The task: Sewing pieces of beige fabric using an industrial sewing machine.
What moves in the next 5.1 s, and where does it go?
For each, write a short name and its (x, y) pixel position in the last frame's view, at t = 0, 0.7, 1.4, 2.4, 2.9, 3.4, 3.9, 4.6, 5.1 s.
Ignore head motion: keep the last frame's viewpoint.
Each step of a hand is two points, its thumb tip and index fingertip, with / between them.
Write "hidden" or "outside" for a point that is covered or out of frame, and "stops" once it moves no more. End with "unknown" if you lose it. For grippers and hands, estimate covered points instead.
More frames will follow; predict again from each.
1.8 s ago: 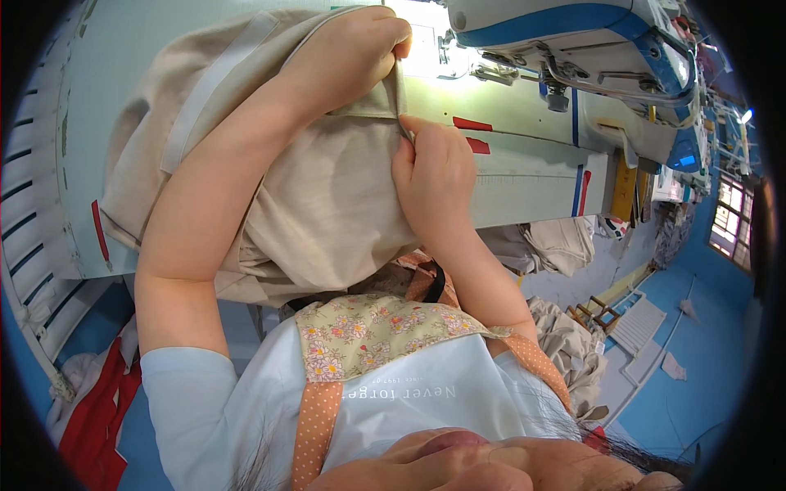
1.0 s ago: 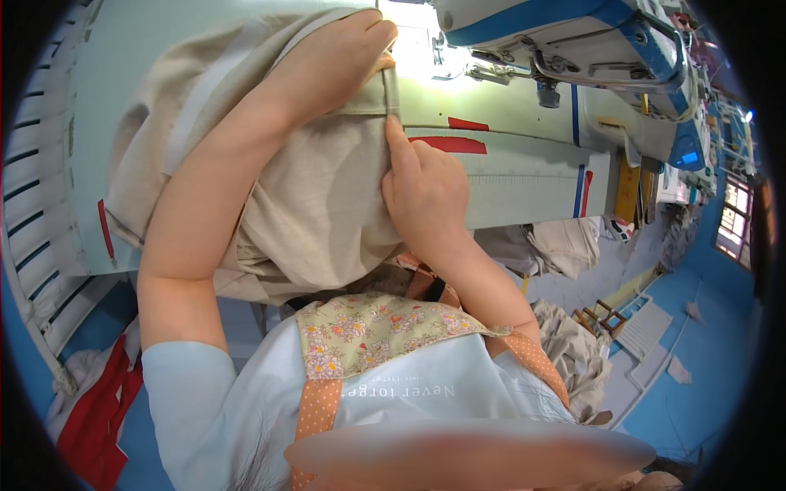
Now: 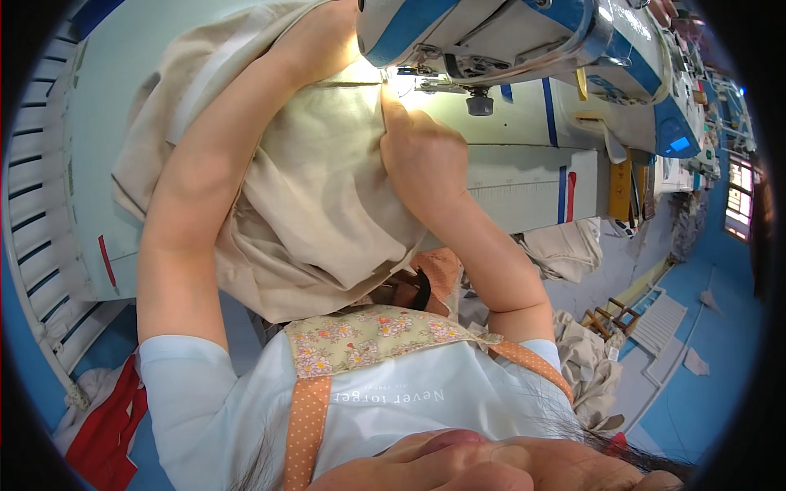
large beige fabric garment piece: (301, 166) (296, 166) (316, 231) (284, 203) (283, 216) (287, 208) (258, 179) (258, 174) (257, 168)
left hand: (381, 47)/(382, 28) (369, 40)/(371, 17) (297, 186)/(316, 146) (383, 289)/(374, 256) (374, 299)/(374, 267) (386, 307)/(398, 293) (348, 183)/(374, 156) (357, 196)/(393, 179) (348, 188)/(392, 171)
right hand: (398, 132)/(383, 96) (392, 140)/(377, 117) (360, 321)/(346, 321) (373, 308)/(381, 308) (407, 276)/(402, 272) (406, 266)/(397, 259) (408, 269)/(402, 264) (408, 281)/(403, 266) (404, 272)/(399, 261)

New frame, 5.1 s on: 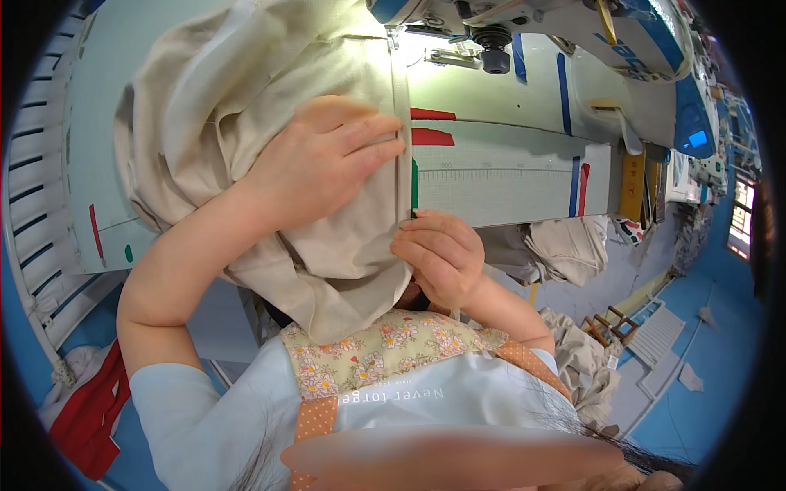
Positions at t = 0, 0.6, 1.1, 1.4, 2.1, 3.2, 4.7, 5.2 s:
large beige fabric garment piece: (252, 135) (239, 116) (263, 153) (280, 145) (267, 123) (285, 124) (281, 168) (281, 168)
smaller beige fabric panel: hidden hidden hidden hidden hidden hidden (469, 297) (239, 306)
left hand: (348, 162)/(396, 145) (353, 124)/(395, 109) (340, 87)/(396, 75) (348, 66)/(392, 62) (304, 242)/(290, 241) (358, 184)/(394, 166) (424, 310)/(459, 301) unknown
right hand: (403, 257)/(399, 244) (405, 230)/(397, 210) (403, 197)/(393, 175) (399, 184)/(392, 165) (362, 248)/(353, 246) (419, 263)/(418, 257) (472, 303)/(498, 235) (494, 304)/(494, 280)

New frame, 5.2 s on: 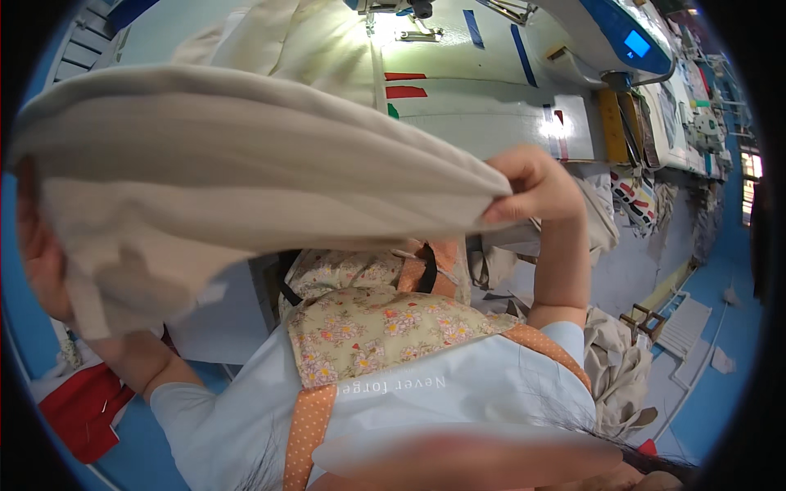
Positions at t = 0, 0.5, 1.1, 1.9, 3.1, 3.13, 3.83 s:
large beige fabric garment piece: (301, 43) (301, 43) (301, 43) (378, 95) (388, 99) (387, 99) (256, 48)
smaller beige fabric panel: (246, 166) (269, 153) (287, 128) (289, 130) (301, 154) stops
left hand: (53, 232)/(36, 168) (300, 87)/(314, 56) (308, 61)/(303, 42) (321, 40)/(326, 30) (334, 62)/(332, 57) (335, 61)/(332, 55) (333, 53)/(329, 49)
right hand: (483, 220)/(481, 203) (376, 98)/(381, 95) (347, 182)/(345, 174) (369, 203)/(363, 204) (384, 211)/(394, 202) (383, 210)/(394, 202) (374, 221)/(383, 221)

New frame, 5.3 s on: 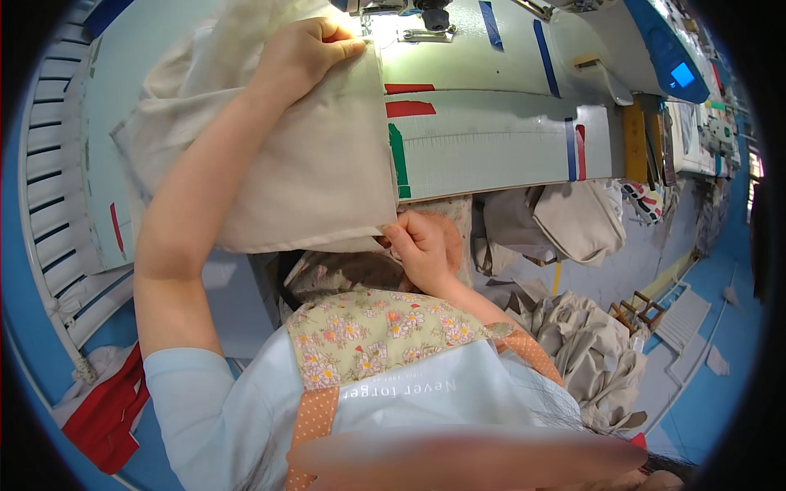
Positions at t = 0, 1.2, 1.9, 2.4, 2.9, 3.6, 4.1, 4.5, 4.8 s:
large beige fabric garment piece: (227, 49) (251, 41) (250, 45) (248, 46) (243, 51) (241, 47) (252, 52) (250, 51) (243, 53)
smaller beige fabric panel: (295, 160) (289, 185) (290, 184) (297, 185) (298, 184) (294, 186) (290, 198) stops
left hand: (359, 47)/(345, 48) (362, 87)/(364, 66) (354, 86)/(370, 64) (354, 79)/(358, 66) (360, 88)/(364, 61) (370, 95)/(374, 56) (370, 123)/(367, 66) (366, 110)/(369, 68) (368, 112)/(373, 68)
right hand: (383, 228)/(386, 239) (376, 227)/(385, 236) (375, 231)/(386, 229) (379, 78)/(399, 69) (389, 68)/(401, 65) (386, 71)/(396, 69) (398, 121)/(403, 109) (392, 136)/(394, 113) (398, 138)/(400, 119)

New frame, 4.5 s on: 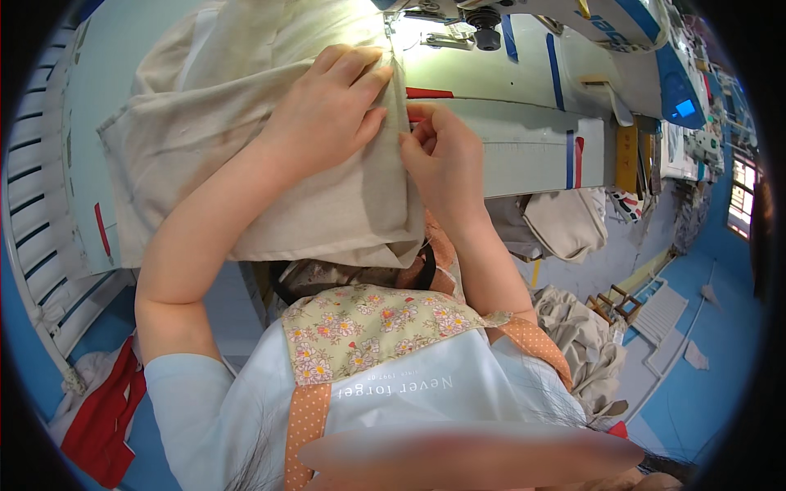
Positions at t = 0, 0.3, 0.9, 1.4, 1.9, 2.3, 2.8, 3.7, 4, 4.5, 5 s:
large beige fabric garment piece: (258, 39) (250, 40) (252, 38) (255, 40) (253, 41) (252, 34) (249, 28) (261, 28) (258, 26) (260, 21) (258, 15)
smaller beige fabric panel: (295, 196) (294, 198) (297, 197) (296, 200) (295, 201) (295, 196) (297, 193) (298, 186) (300, 183) stops
left hand: (378, 111)/(385, 68) (380, 113)/(390, 68) (376, 94)/(387, 65) (370, 93)/(391, 72) (373, 93)/(391, 71) (374, 93)/(389, 70) (368, 96)/(394, 67) (376, 97)/(393, 65) (372, 91)/(402, 59) (368, 97)/(399, 67) (358, 105)/(393, 81)
right hand: (402, 139)/(405, 115) (410, 142)/(411, 122) (400, 152)/(402, 127) (397, 167)/(395, 147) (424, 205)/(396, 172) (403, 201)/(388, 180) (408, 195)/(396, 183) (407, 194)/(402, 178) (409, 186)/(404, 171) (410, 184)/(403, 166) (411, 172)/(403, 153)

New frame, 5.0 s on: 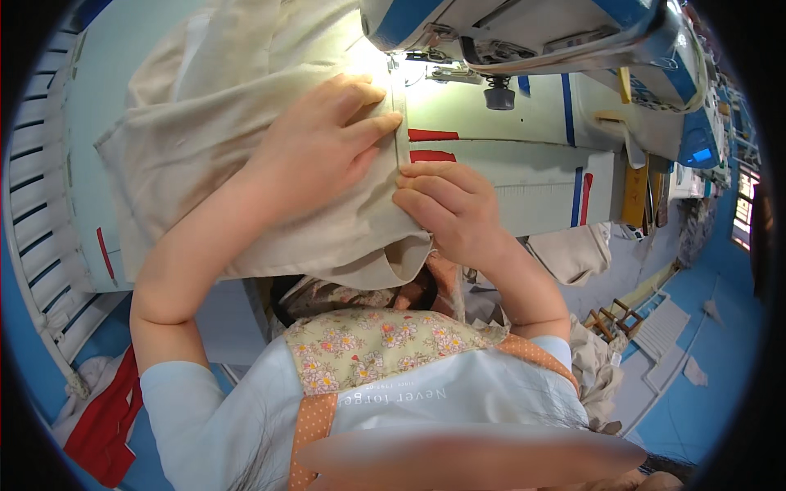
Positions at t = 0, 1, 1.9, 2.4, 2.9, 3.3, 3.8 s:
large beige fabric garment piece: (252, 43) (212, 28) (247, 175) (286, 148) (259, 146) (284, 160) (309, 196)
smaller beige fabric panel: (301, 223) (291, 159) (268, 78) (157, 107) (131, 143) (142, 229) (203, 98)
left hand: (360, 142)/(397, 118) (361, 82)/(377, 70) (136, 84)/(138, 73) (264, 188)/(256, 182) (236, 201)/(234, 192) (294, 266)/(309, 261) (255, 122)/(258, 85)
right hand: (413, 215)/(405, 197) (422, 165)/(405, 144) (403, 204)/(397, 200) (343, 157)/(350, 124) (290, 245)/(303, 231) (304, 308)/(316, 307) (345, 299)/(361, 293)

